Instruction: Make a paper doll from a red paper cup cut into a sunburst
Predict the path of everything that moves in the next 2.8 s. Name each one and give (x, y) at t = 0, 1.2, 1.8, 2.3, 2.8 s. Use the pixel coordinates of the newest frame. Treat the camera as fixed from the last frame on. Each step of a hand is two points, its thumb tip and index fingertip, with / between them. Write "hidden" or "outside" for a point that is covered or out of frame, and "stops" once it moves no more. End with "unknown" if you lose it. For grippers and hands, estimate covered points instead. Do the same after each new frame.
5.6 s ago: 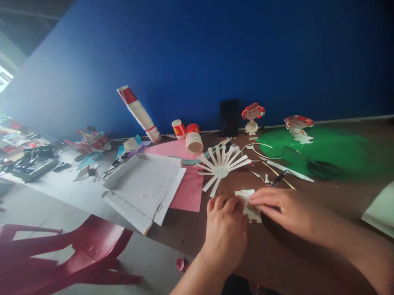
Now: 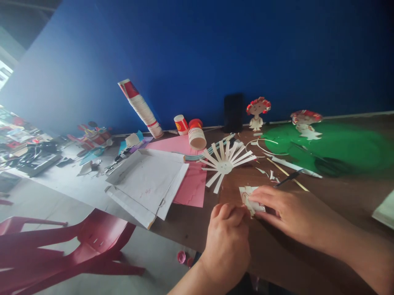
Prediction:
left hand: (246, 227)/(255, 223) (243, 227)/(253, 209) (251, 228)/(259, 206) stops
right hand: (259, 209)/(248, 202) (260, 208)/(249, 198) (259, 208)/(246, 189) unknown

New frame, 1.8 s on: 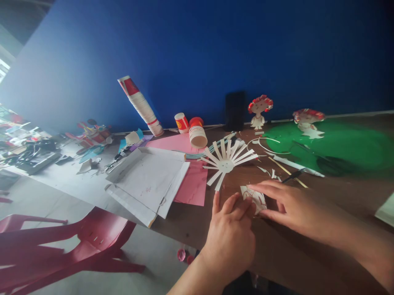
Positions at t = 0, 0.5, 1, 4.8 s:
black-handled scissors: (321, 160) (321, 160) (321, 160) (328, 128)
small white paper rectangle: (254, 200) (255, 201) (255, 200) (200, 169)
white doll body cutout: (255, 200) (255, 201) (256, 200) (293, 159)
left hand: (253, 227)/(260, 205) (253, 228)/(260, 206) (255, 229)/(260, 206) (188, 142)/(188, 138)

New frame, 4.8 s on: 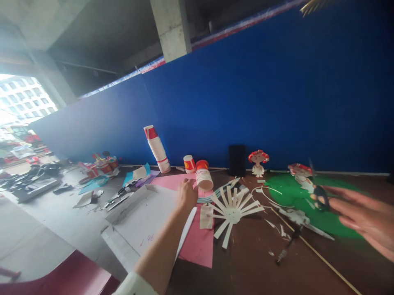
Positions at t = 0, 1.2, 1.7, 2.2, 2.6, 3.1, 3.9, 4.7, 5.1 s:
black-handled scissors: (319, 193) (302, 211) (301, 213) (302, 212) (306, 213) (316, 220) (295, 259) (290, 202) (291, 203)
red paper cup: hidden hidden hidden (194, 183) (225, 186) (273, 201) hidden (266, 205) (267, 208)
round pink paper piece: hidden hidden hidden hidden (224, 170) (265, 180) hidden (280, 192) (281, 200)
left hand: (195, 186)/(195, 181) (197, 178)/(198, 179) (195, 179)/(199, 179) (186, 178)/(190, 176) (209, 202)/(209, 201) (253, 216)/(257, 212) unknown
right hand: (320, 197)/(320, 195) (302, 210)/(300, 205) (301, 210)/(299, 206) (302, 211)/(299, 204) (298, 214)/(289, 207) (302, 216)/(301, 215) (279, 247)/(274, 242) (293, 205)/(289, 187) (295, 206)/(288, 191)

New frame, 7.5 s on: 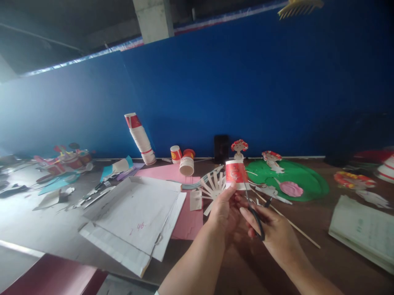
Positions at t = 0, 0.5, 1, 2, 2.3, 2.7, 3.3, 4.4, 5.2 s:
black-handled scissors: (254, 211) (255, 204) (255, 200) (262, 198) (264, 200) (263, 207) (273, 216) (277, 212) (279, 211)
red paper cup: (237, 175) (242, 178) (240, 179) (240, 180) (241, 181) (235, 185) (238, 189) (243, 194) (242, 195)
left hand: (234, 182)/(237, 192) (240, 186)/(247, 198) (239, 185)/(245, 196) (239, 185)/(237, 190) (242, 186)/(239, 191) (238, 183)/(238, 182) (235, 186)/(235, 185) (243, 190)/(243, 190) (246, 190)/(243, 189)
right hand: (241, 211)/(237, 203) (243, 201)/(242, 203) (244, 195)/(248, 207) (258, 189)/(255, 194) (257, 193)/(256, 199) (254, 203)/(261, 219) (268, 216)/(260, 216) (273, 211)/(267, 216) (278, 208)/(271, 210)

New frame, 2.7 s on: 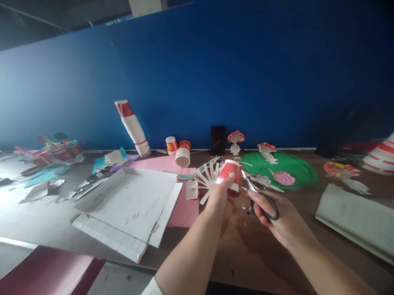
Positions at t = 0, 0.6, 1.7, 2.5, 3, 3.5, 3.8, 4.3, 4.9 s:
black-handled scissors: (257, 195) (266, 203) (271, 199) (272, 198) (273, 199) (273, 199) (269, 202) (258, 193) (252, 191)
red paper cup: (231, 175) (234, 178) (239, 183) (238, 183) (238, 184) (240, 184) (238, 187) (230, 183) (227, 181)
left hand: (234, 172)/(234, 172) (231, 175)/(231, 175) (239, 179)/(239, 179) (242, 179)/(239, 178) (241, 181)/(241, 179) (241, 180)/(238, 178) (234, 173)/(237, 177) (229, 174)/(232, 176) (226, 172)/(229, 174)
right hand: (249, 191)/(255, 206) (262, 203)/(254, 204) (267, 198)/(261, 203) (272, 196)/(265, 197) (272, 195)/(265, 200) (269, 196)/(267, 206) (264, 202)/(276, 222) (250, 193)/(261, 208) (244, 192)/(256, 205)

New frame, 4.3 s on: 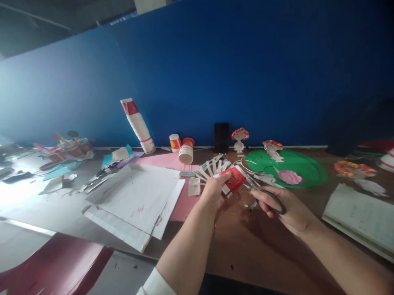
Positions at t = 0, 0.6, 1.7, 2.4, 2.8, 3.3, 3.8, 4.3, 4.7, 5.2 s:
black-handled scissors: (260, 191) (254, 189) (260, 189) (258, 195) (260, 193) (260, 189) (259, 193) (258, 200) (262, 200) (262, 204)
right hand: (252, 191)/(263, 206) (245, 189)/(258, 203) (251, 189)/(266, 205) (256, 197)/(253, 205) (257, 194)/(252, 199) (257, 188)/(255, 197) (254, 194)/(266, 212) (254, 202)/(252, 204) (258, 202)/(262, 214) (260, 212)/(258, 215)

